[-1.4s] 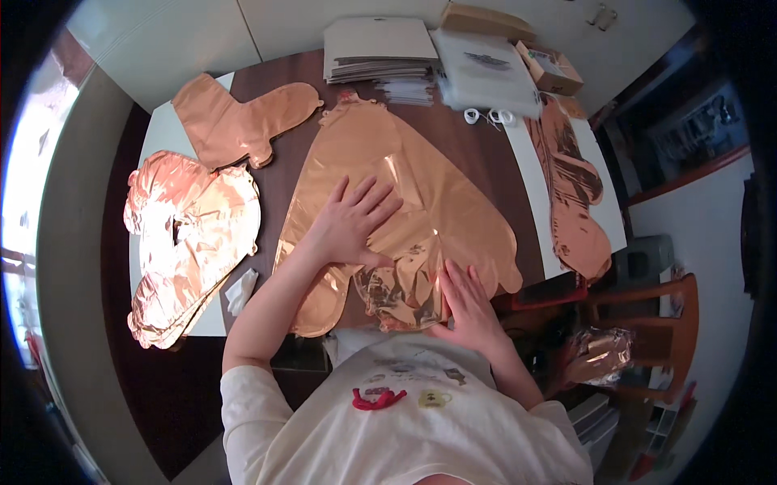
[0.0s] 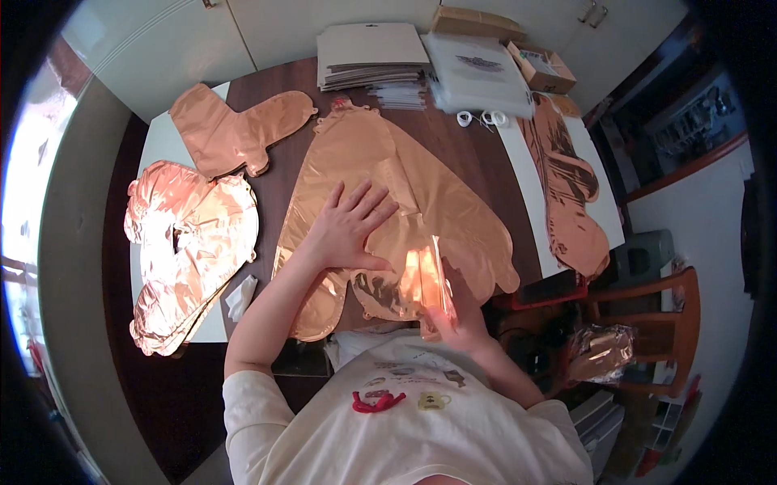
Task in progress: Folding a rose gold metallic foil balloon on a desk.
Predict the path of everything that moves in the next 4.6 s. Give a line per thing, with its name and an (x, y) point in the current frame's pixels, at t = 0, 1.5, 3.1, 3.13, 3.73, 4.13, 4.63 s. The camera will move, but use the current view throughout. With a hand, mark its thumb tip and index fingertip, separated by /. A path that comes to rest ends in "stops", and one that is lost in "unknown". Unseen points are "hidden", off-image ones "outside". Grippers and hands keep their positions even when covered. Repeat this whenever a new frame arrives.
right hand: (429, 307)/(440, 265) (430, 303)/(446, 276) (432, 317)/(421, 279) (435, 306)/(425, 271) (436, 294)/(428, 248) (441, 311)/(426, 249) (458, 318)/(445, 295)

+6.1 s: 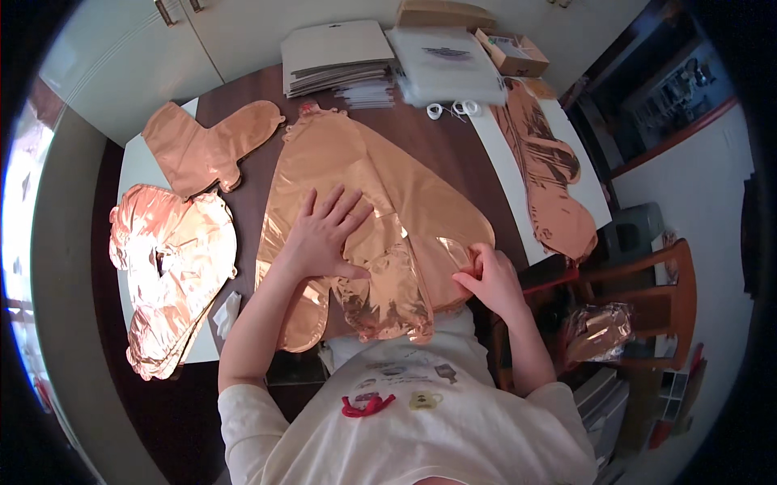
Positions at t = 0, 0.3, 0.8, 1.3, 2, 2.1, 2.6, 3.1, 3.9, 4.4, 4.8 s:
right hand: (455, 278)/(473, 253) (455, 287)/(472, 284) (446, 301)/(458, 272) (401, 317)/(404, 310) (395, 331)/(392, 316) (404, 315)/(398, 300) (416, 294)/(403, 250) (430, 320)/(414, 287) (432, 320)/(429, 312) (411, 275)/(409, 250) (408, 273)/(400, 237)

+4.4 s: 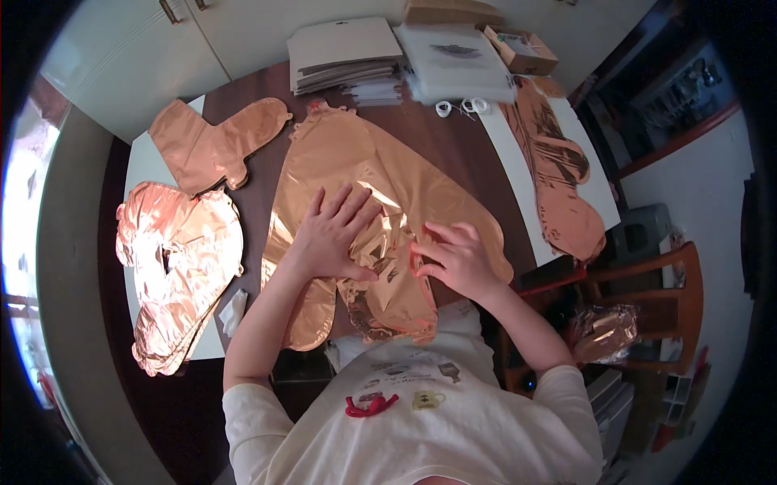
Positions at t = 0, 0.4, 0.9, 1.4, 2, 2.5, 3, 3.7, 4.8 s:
large rose gold foil balloon: (375, 227) (374, 222) (368, 226) (365, 230) (364, 225) (367, 222) (369, 221) (355, 223) (360, 223)
left hand: (373, 277)/(375, 203) (372, 275)/(374, 202) (370, 278)/(366, 208) (362, 285)/(354, 217) (360, 276)/(357, 210) (357, 275)/(356, 209) (362, 276)/(355, 209) (351, 274)/(353, 211) unknown
right hand: (418, 274)/(416, 249) (415, 272)/(408, 235) (414, 268)/(400, 242) (408, 276)/(393, 250) (461, 250)/(478, 212) (466, 242)/(490, 224) (477, 234)/(491, 204) (391, 278)/(385, 266) (405, 269)/(401, 248)

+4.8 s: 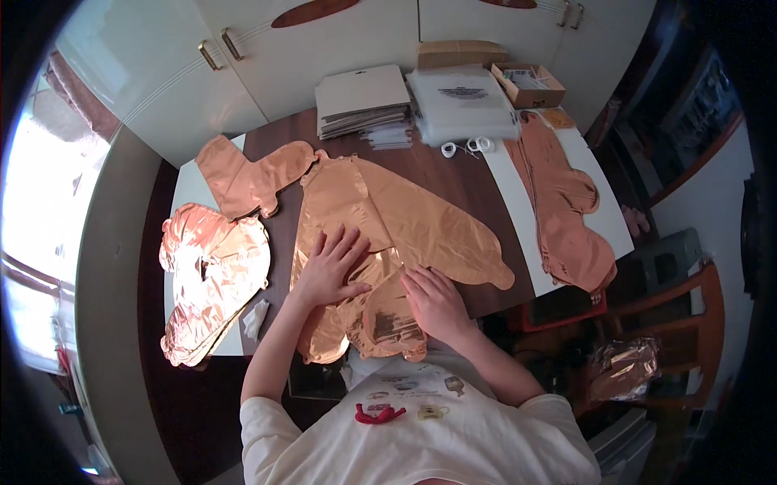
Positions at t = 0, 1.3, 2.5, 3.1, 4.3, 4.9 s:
right hand: (409, 296)/(406, 276) (383, 259)/(384, 232) (383, 260)/(380, 233) (448, 244)/(464, 215) (386, 325)/(373, 314) (382, 313)/(376, 297)

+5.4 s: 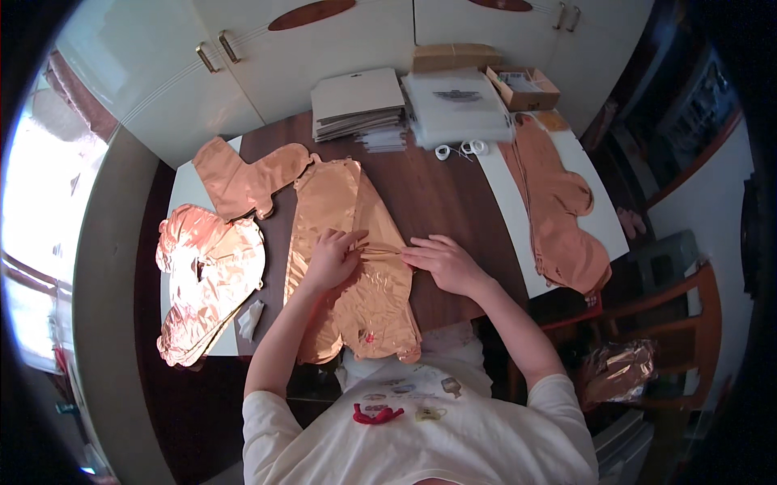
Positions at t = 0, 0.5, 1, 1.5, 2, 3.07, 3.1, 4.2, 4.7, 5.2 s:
left hand: (354, 254)/(363, 232) (356, 241)/(356, 212) (361, 195)/(354, 197) (363, 197)/(354, 199) (362, 200)/(354, 202) (395, 240)/(397, 222) (396, 240)/(397, 223) (385, 218)/(378, 210) (386, 189)/(360, 175) (383, 215)/(356, 164)
right hand: (424, 263)/(404, 258) (425, 266)/(407, 264) (427, 267)/(408, 263) (428, 264)/(406, 256) (427, 264)/(408, 262) (428, 268)/(410, 267) (428, 268)/(410, 267) (430, 267)/(410, 266) (430, 267)/(410, 266) (416, 231)/(394, 228)

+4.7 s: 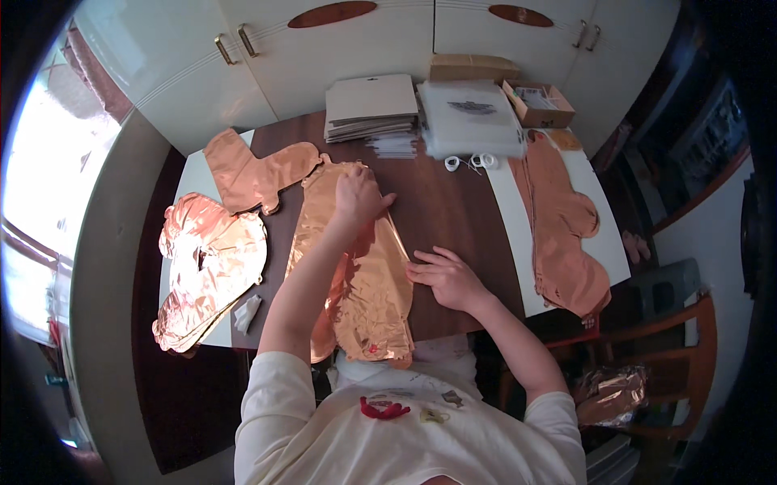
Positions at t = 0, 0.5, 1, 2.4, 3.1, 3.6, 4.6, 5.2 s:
large rose gold foil balloon: (350, 259) (354, 259) (355, 257) (371, 270) (377, 268) (382, 267) stops
left hand: (393, 196)/(368, 180) (388, 221)/(365, 168) (389, 222)/(366, 174) (328, 293)/(321, 249) (358, 320)/(347, 270) (372, 315)/(362, 266) (364, 297)/(358, 258) (372, 295)/(364, 254)
right hand: (430, 277)/(410, 274) (419, 240)/(397, 235) (434, 263)/(408, 263) (457, 299)/(433, 295) (396, 254)/(413, 211) (395, 254)/(414, 211) unknown

